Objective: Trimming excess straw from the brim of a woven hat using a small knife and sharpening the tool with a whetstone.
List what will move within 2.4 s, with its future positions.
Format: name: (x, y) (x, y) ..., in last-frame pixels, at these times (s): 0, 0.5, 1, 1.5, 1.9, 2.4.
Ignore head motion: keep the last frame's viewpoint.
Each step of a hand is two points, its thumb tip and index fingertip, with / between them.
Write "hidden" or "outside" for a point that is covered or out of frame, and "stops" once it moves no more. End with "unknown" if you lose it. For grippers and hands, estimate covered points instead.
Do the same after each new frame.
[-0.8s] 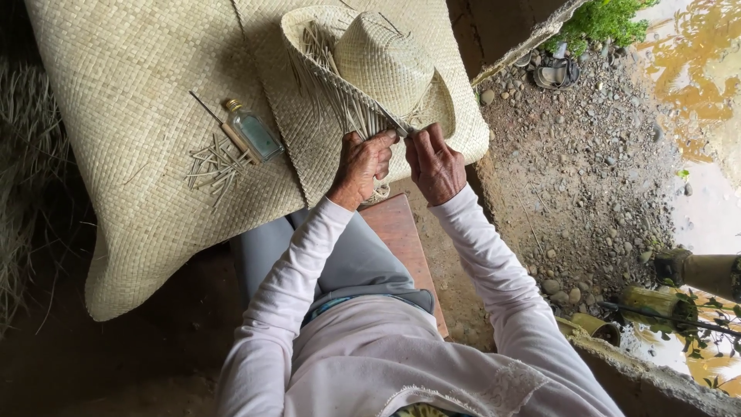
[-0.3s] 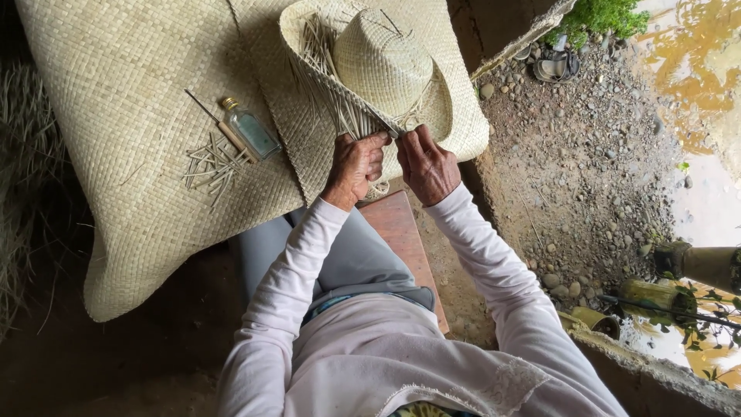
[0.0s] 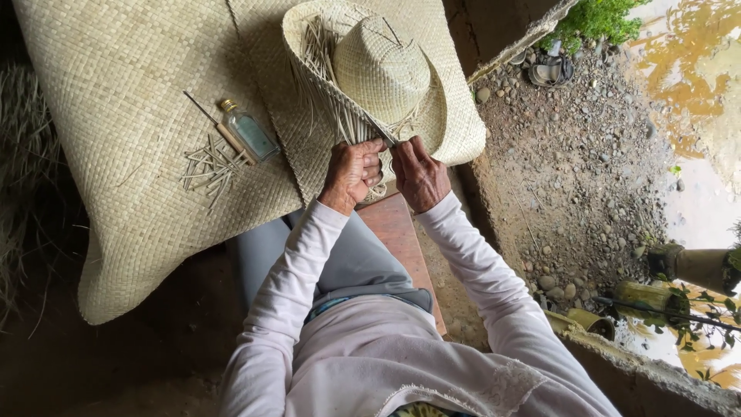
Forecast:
woven straw hat: (369, 73) (367, 78) (363, 80) (369, 75) (381, 66) (362, 93)
small knife: (389, 138) (383, 145) (377, 157) (396, 135) (384, 114) (365, 190)
bunch of excess straw strands: (352, 127) (346, 133) (337, 137) (344, 139) hidden hidden
left hand: (381, 142)/(384, 148) (374, 149)/(377, 154) (362, 148)/(369, 152) (375, 151)/(369, 166) (285, 159)/(287, 164) (302, 121)/(319, 128)
right hand: (394, 151)/(397, 154) (387, 156)/(391, 160) (387, 168)/(390, 173) (379, 152)/(394, 147) (381, 130)/(390, 135) (351, 182)/(356, 187)

